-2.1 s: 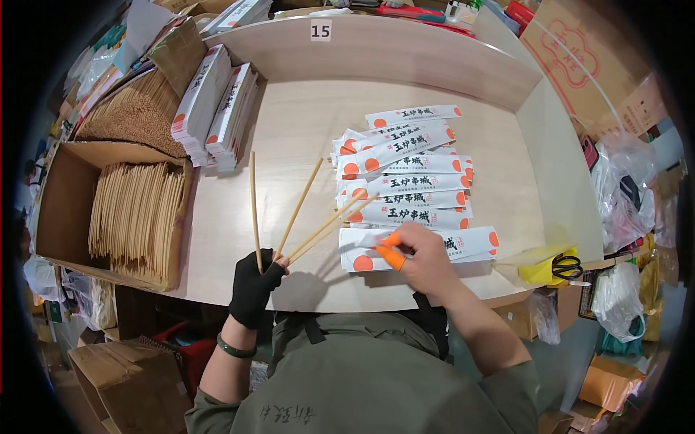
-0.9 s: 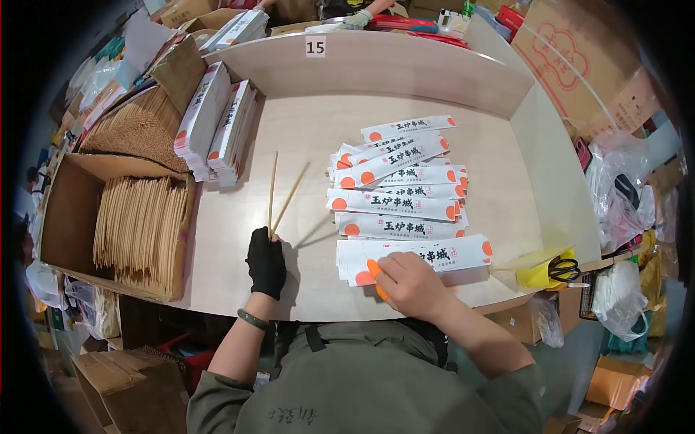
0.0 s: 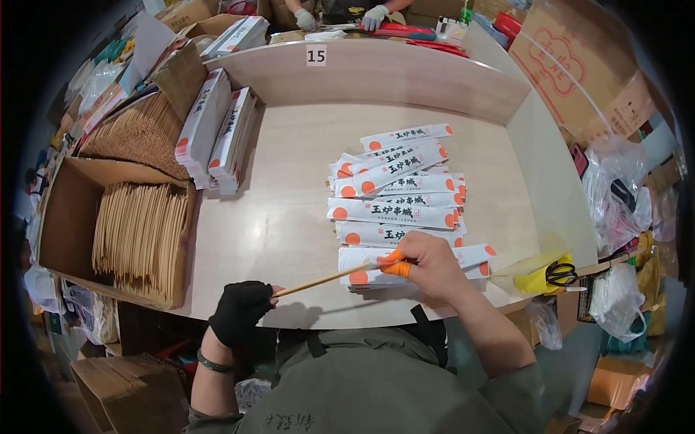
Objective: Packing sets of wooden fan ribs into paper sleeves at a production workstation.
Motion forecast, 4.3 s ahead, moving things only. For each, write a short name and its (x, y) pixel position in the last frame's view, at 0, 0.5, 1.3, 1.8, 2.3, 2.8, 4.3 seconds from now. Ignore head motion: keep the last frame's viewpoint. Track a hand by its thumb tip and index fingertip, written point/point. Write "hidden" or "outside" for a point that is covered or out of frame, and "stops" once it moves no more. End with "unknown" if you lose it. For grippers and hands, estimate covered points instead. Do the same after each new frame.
large fanned bunch of wooden sticks: hidden hidden (176, 202) (290, 242) (271, 221) (269, 230) (276, 202)
white printed paper sleeve: (437, 260) (416, 197) (425, 197) stops
white printed paper sleeve: hidden (418, 267) (418, 267) (418, 267) (418, 267) (428, 264) (397, 220)
left hand: (275, 302)/(279, 292) (209, 226)/(188, 211) (222, 247)/(214, 241) (331, 306)/(328, 290) (311, 279)/(312, 266) (293, 284)/(292, 281) (303, 265)/(301, 255)
right hand: (387, 270)/(391, 263) (394, 227)/(396, 201) (307, 286)/(308, 228) (281, 271)/(292, 235) (386, 289)/(386, 281) (381, 277)/(390, 271) (384, 290)/(377, 279)

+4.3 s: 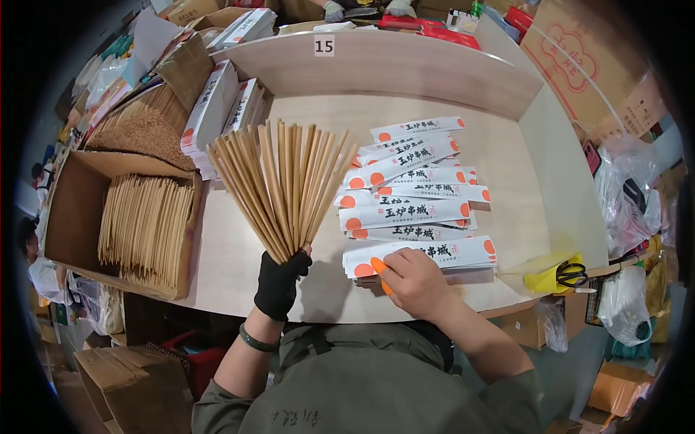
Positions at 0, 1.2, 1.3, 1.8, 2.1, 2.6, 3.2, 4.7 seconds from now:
large fanned bunch of wooden sticks: (282, 190) (258, 250) (279, 273) (266, 213) (260, 165) (259, 192) (269, 220) (271, 219)
white printed paper sleeve: (426, 255) (440, 245) (443, 245) (429, 237) (411, 210) (411, 204) (411, 204) hidden
white printed paper sleeve: hidden hidden hidden (454, 254) (454, 254) (436, 255) (443, 249) (407, 219)
left hand: (307, 253)/(306, 244) (248, 278)/(234, 244) (247, 274)/(237, 251) (271, 258)/(264, 243) (306, 228)/(305, 224) (279, 254)/(280, 254) (263, 276)/(260, 267) (266, 273)/(261, 265)
right hand: (389, 281)/(382, 270) (391, 260)/(400, 257) (393, 262)/(400, 257) (384, 252)/(385, 240) (371, 255)/(366, 230) (384, 266)/(396, 265) (386, 262)/(394, 258) (389, 257)/(398, 256)

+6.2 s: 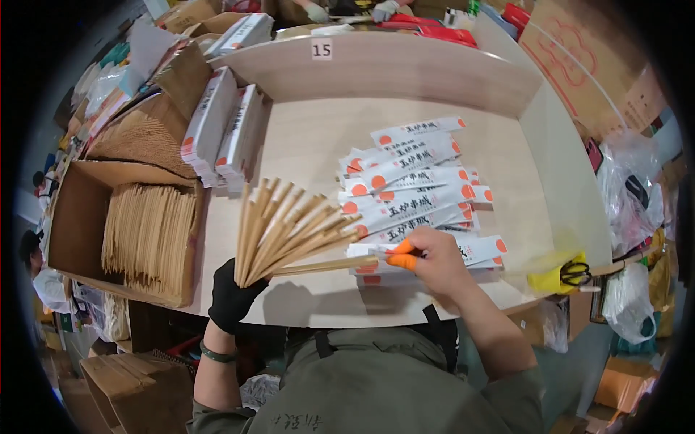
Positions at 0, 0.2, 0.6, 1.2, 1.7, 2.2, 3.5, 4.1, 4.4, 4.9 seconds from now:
large fanned bunch of wooden sticks: (280, 231) (275, 211) (282, 217) (233, 201) (228, 195) (208, 213) (231, 190) (261, 159) (239, 169) (244, 164)
white printed paper sleeve: (447, 251) (451, 255) (440, 248) (401, 193) hidden hidden hidden hidden hidden hidden
white printed form sheet: (148, 49) (148, 49) (148, 49) (148, 49) (155, 41) (247, 103) (311, 198) stops
tan rubber bands: hidden hidden hidden hidden hidden (203, 67) (469, 158) (575, 271) hidden hidden
left hand: (267, 278)/(259, 262) (276, 272)/(267, 259) (271, 267)/(263, 255) (283, 225)/(285, 229) (262, 212)/(261, 217) (253, 220)/(251, 223) (258, 230)/(252, 221) (258, 207)/(238, 197) (242, 216)/(229, 211) (262, 211)/(259, 214)
right hand: (393, 262)/(401, 258) (403, 264)/(411, 258) (387, 256)/(390, 247) (351, 197)/(341, 177) (160, 68)/(154, 70) (289, 146)/(281, 142) (489, 178)/(497, 172) (577, 281)/(582, 276) (580, 245)/(585, 233) (335, 208)/(334, 201)

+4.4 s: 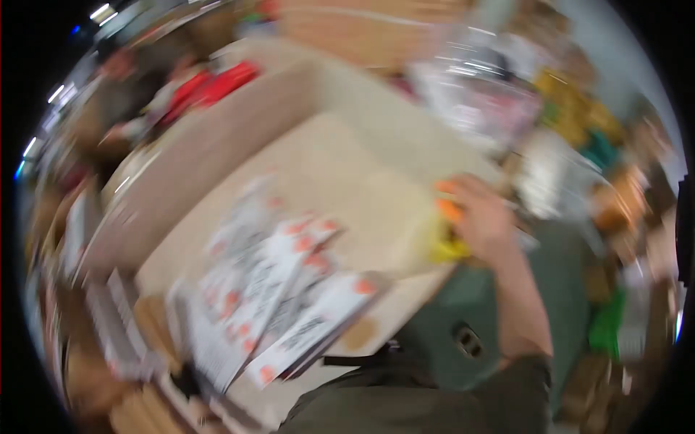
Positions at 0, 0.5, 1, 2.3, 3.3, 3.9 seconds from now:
large fanned bunch of wooden sticks: (157, 331) (154, 336) (151, 343) (150, 345) (204, 365) (215, 379)
white printed paper sleeve: (312, 330) (312, 330) (312, 330) (312, 330) (314, 325) (322, 315)
white printed form sheet: (204, 336) (204, 336) (204, 336) (197, 332) (172, 348) (172, 348)
small printed paper slip: hidden (201, 356) (173, 311) (197, 332) (155, 338) (155, 338)
left hand: (188, 364)/(178, 366) (190, 362)/(190, 364) (188, 365)/(192, 364) (191, 366)/(193, 367) (246, 397)/(243, 396) (249, 414)/(248, 415)
right hand: (440, 210)/(438, 194) (223, 334)/(219, 328) (149, 307)/(147, 308) (201, 317)/(191, 313) (301, 357)/(296, 352) (288, 349)/(296, 341)

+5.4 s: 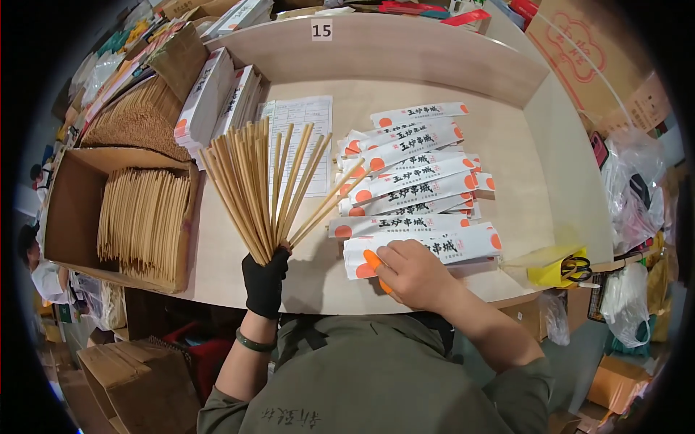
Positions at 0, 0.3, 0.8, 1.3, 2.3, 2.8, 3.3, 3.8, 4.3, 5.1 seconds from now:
large fanned bunch of wooden sticks: (267, 190) (261, 201) (253, 216) (254, 208) (274, 173) (259, 203) (262, 177) (263, 191) (273, 222) (256, 171)
white printed paper sleeve: (429, 250) (433, 248) (442, 246) (446, 238) (405, 203) (405, 203) (405, 203) hidden hidden hidden
white printed paper sleeve: hidden hidden hidden hidden (428, 245) (443, 241) (396, 239) (455, 228) (457, 239) (424, 206)
left hand: (283, 251)/(285, 250) (277, 260)/(274, 267) (257, 278)/(253, 273) (256, 271)/(252, 265) (293, 238)/(294, 242) (264, 262)/(259, 261) (282, 258)/(278, 252) (265, 246)/(258, 244) (261, 254)/(253, 239) (276, 229)/(279, 230)
right hand: (388, 277)/(378, 261) (385, 273)/(385, 262) (385, 257)/(395, 253) (389, 257)/(389, 247) (389, 277)/(384, 267) (385, 254)/(395, 251) (357, 263)/(358, 254) (407, 232)/(417, 230) (404, 247)/(408, 241) (387, 274)/(383, 263)

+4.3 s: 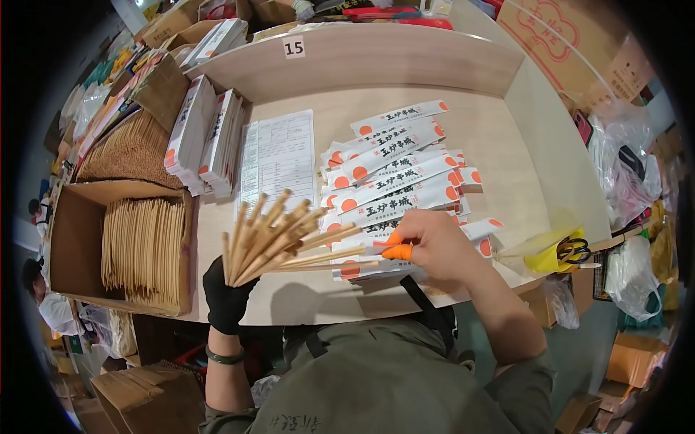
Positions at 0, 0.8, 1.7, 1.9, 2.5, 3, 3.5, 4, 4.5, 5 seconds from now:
large fanned bunch of wooden sticks: (266, 239) (245, 192) (261, 213) (259, 218) (266, 212) (245, 182) (251, 210) (277, 237) (290, 236) (252, 185)
white printed paper sleeve: (443, 237) (406, 209) (406, 209) (406, 209) (406, 209) hidden hidden hidden hidden hidden
white printed paper sleeve: hidden (422, 251) (427, 231) (443, 235) (436, 232) (396, 208) (396, 208) (396, 208) (396, 208) hidden
white printed paper sleeve: hidden hidden hidden hidden hidden (417, 249) (428, 244) (438, 232) (421, 228) (403, 204)
left hand: (258, 271)/(249, 257) (269, 246)/(273, 246) (257, 270)/(251, 266) (254, 273)/(248, 267) (261, 268)/(254, 260) (270, 240)/(277, 243) (262, 260)/(264, 262) (261, 278)/(254, 273) (272, 266)/(268, 255) (271, 238)/(275, 240)
right hand: (392, 251)/(395, 245) (380, 278)/(374, 268) (378, 249)/(384, 238) (391, 245)/(393, 234) (380, 250)/(376, 238) (376, 282)/(368, 269) (374, 258)/(386, 254) (384, 240)/(396, 241) (370, 255)/(374, 243) (379, 278)/(373, 267)

